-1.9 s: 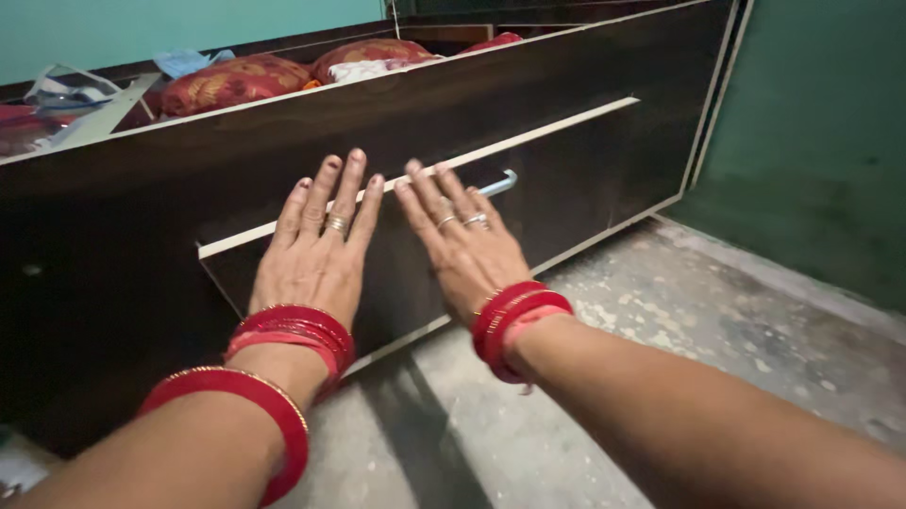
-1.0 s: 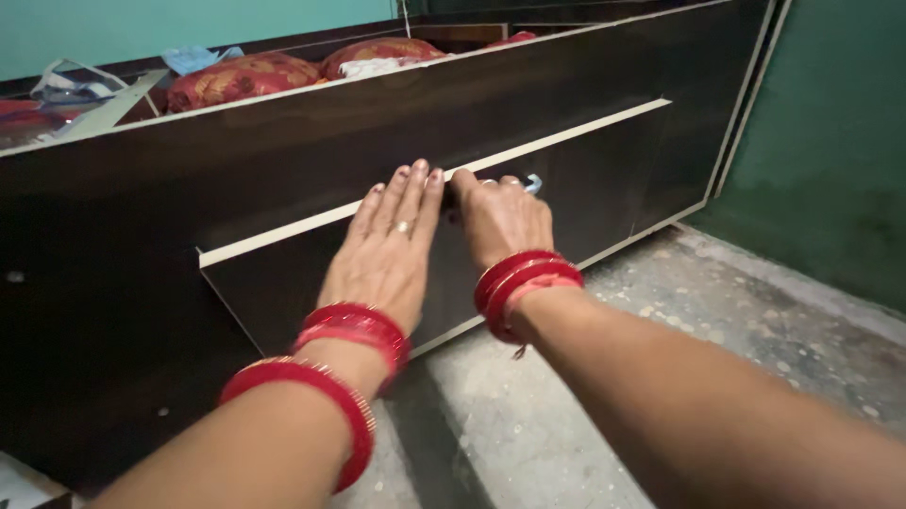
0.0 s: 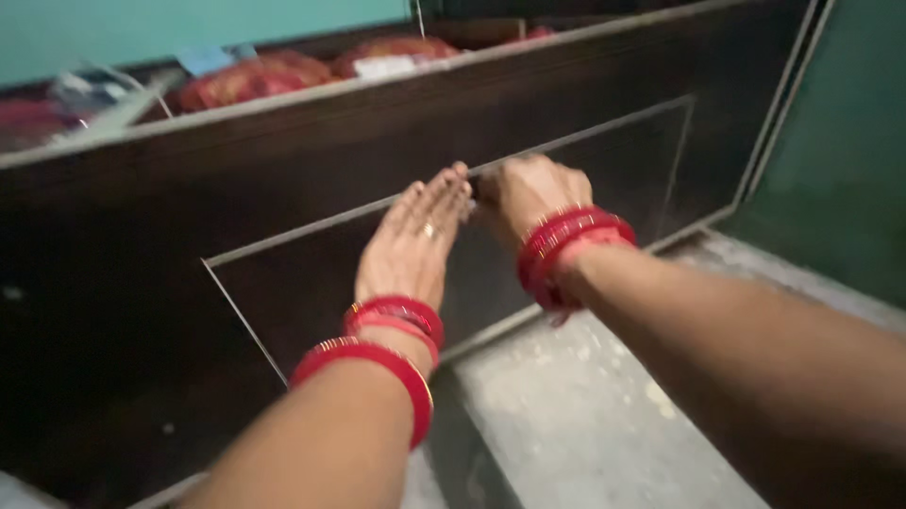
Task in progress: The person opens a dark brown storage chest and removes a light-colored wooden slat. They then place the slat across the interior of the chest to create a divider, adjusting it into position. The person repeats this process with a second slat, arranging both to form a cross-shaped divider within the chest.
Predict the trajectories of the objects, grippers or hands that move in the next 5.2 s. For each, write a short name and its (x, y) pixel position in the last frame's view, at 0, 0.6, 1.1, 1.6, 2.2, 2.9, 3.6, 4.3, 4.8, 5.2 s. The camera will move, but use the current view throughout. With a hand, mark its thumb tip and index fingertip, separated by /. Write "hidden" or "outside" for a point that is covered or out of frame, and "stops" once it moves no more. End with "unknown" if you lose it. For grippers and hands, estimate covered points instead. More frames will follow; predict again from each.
dark cabinet flap door with metal handle: (474, 243) (465, 239) (315, 385) stops
left hand: (433, 238)/(462, 180) (378, 301)/(388, 235) (197, 405)/(207, 321) (179, 460)/(175, 374) outside/(158, 471) outside outside outside outside outside
right hand: (471, 212)/(483, 201) (426, 241)/(415, 211) (320, 353)/(302, 314) (248, 429)/(202, 399) outside/(182, 457) outside/(69, 503) outside outside outside outside

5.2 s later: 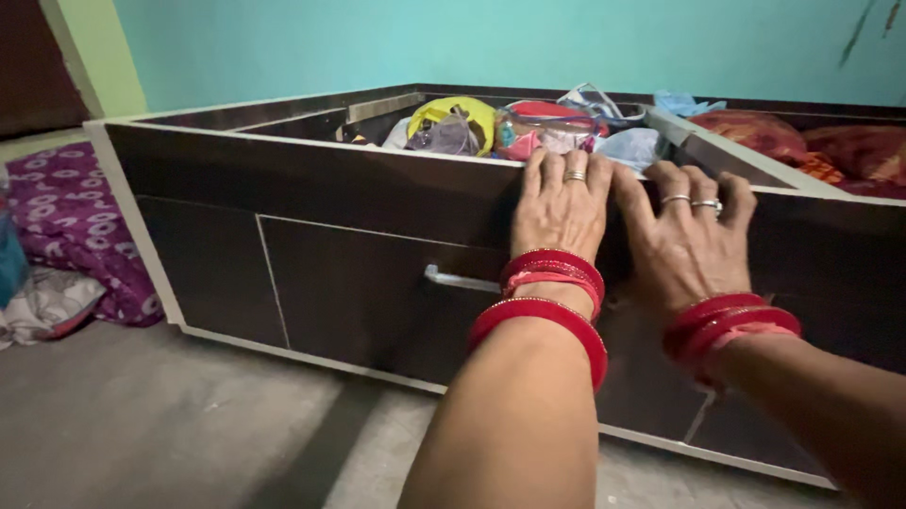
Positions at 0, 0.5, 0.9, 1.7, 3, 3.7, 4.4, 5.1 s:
long light wooden slat with notch: (701, 141) (701, 141) (701, 141) (701, 141) (701, 141) (808, 237) (810, 226) (847, 321)
left hand: (590, 187)/(592, 153) (681, 233)/(658, 155) (769, 196)/(740, 205) (788, 252)/(775, 201) (820, 440)/(845, 381) (876, 384)/(818, 387) (800, 411)/(848, 412) (828, 427)/(871, 444)
right hand: (618, 290)/(622, 160) (688, 261)/(685, 157) (811, 211)/(838, 235) (795, 253)/(814, 256) (866, 395)/(887, 342) (882, 409)/(841, 454) (782, 448)/(844, 466) (874, 506)/outside

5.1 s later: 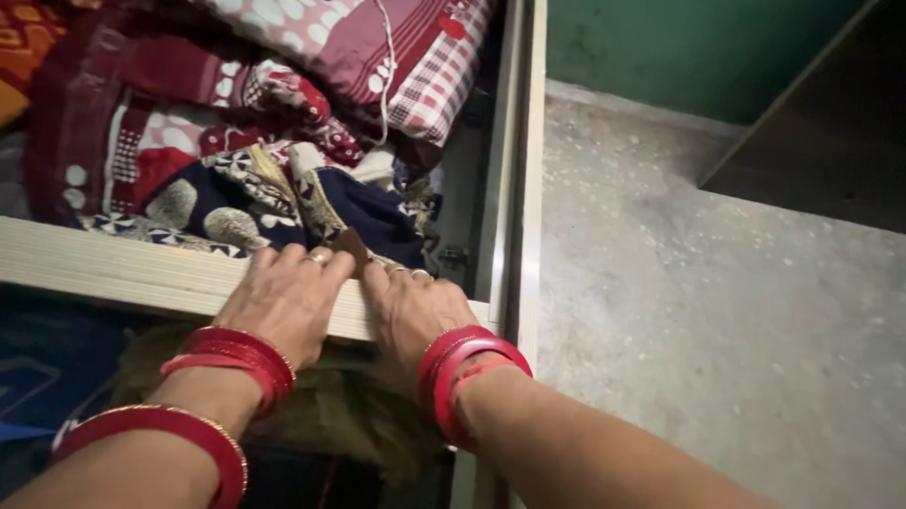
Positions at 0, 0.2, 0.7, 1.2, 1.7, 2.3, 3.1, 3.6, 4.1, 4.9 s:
long light wooden slat with notch: (156, 277) (208, 283) (249, 256) (281, 302) (329, 308) (262, 275) (239, 265) (205, 231) (147, 258) (75, 256)
left hand: (307, 308)/(332, 284) (325, 322)/(356, 280) (314, 302)/(345, 254) (257, 350)/(290, 243) (284, 313)/(312, 263) (297, 302)/(326, 246) (288, 318)/(318, 264) (255, 274)/(271, 196) (247, 294)/(265, 234) (233, 294)/(249, 231)
right hand: (386, 323)/(382, 284) (406, 349)/(398, 281) (390, 335)/(392, 246) (342, 339)/(348, 253) (336, 338)/(338, 257) (312, 345)/(316, 266) (308, 333)/(314, 265) (298, 324)/(303, 261) (277, 313)/(288, 254) (265, 306)/(276, 249)

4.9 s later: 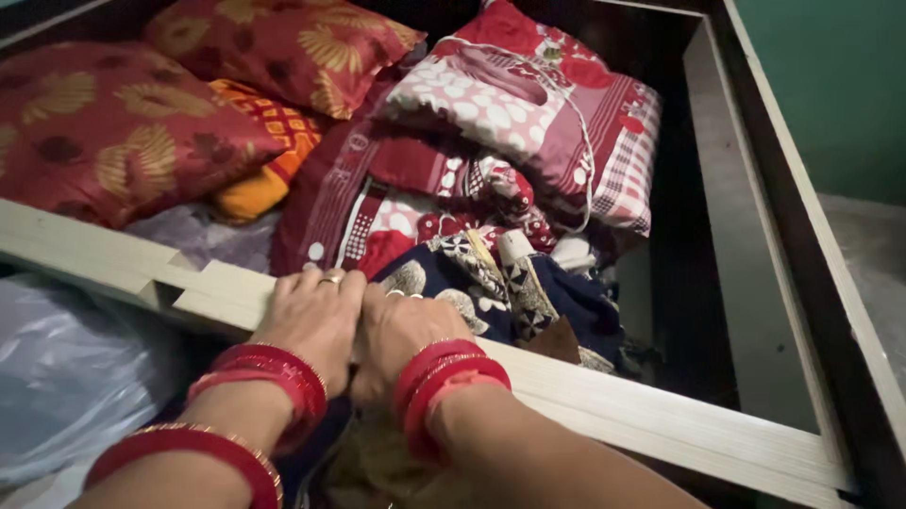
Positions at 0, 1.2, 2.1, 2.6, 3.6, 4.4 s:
long light wooden slat with notch: (241, 300) (216, 330) (217, 293) (220, 297) (408, 335) (420, 298)
left hand: (328, 352)/(351, 291) (323, 383)/(342, 326) (307, 379)/(339, 308) (325, 372)/(360, 282) (569, 446)/(589, 383) (577, 408)/(591, 342)
right hand: (365, 363)/(376, 309) (349, 383)/(366, 329) (341, 390)/(370, 356) (343, 389)/(380, 308) (621, 485)/(640, 406) (616, 428)/(628, 365)

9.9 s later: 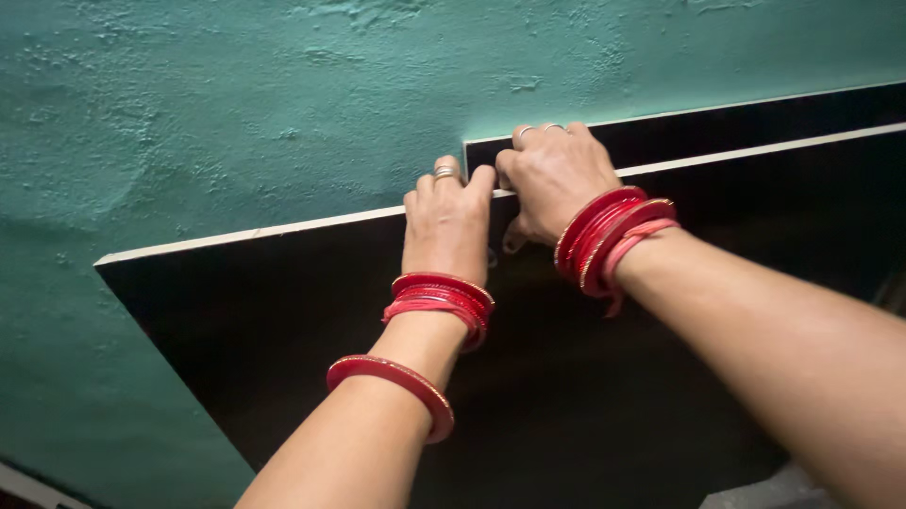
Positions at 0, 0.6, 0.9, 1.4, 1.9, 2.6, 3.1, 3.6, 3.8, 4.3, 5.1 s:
large dark wooden board: (524, 375) (534, 377) (527, 379) (498, 391) (471, 254) stops
narrow light wooden slat: outside outside outside outside outside outside outside outside (905, 329) (872, 327) outside
left hand: (467, 207)/(480, 190) (471, 214)/(479, 201) (481, 232)/(480, 193) (474, 227)/(483, 196) (557, 206)/(564, 172) outside outside (897, 268)/(881, 245) (888, 286)/(866, 259) (843, 283)/(832, 259) outside
right hand: (516, 237)/(520, 182) (511, 237)/(515, 181) (508, 229)/(519, 180) (515, 212)/(516, 195) (607, 188)/(604, 171) outside outside outside outside/(901, 263) (878, 282)/(849, 264) outside

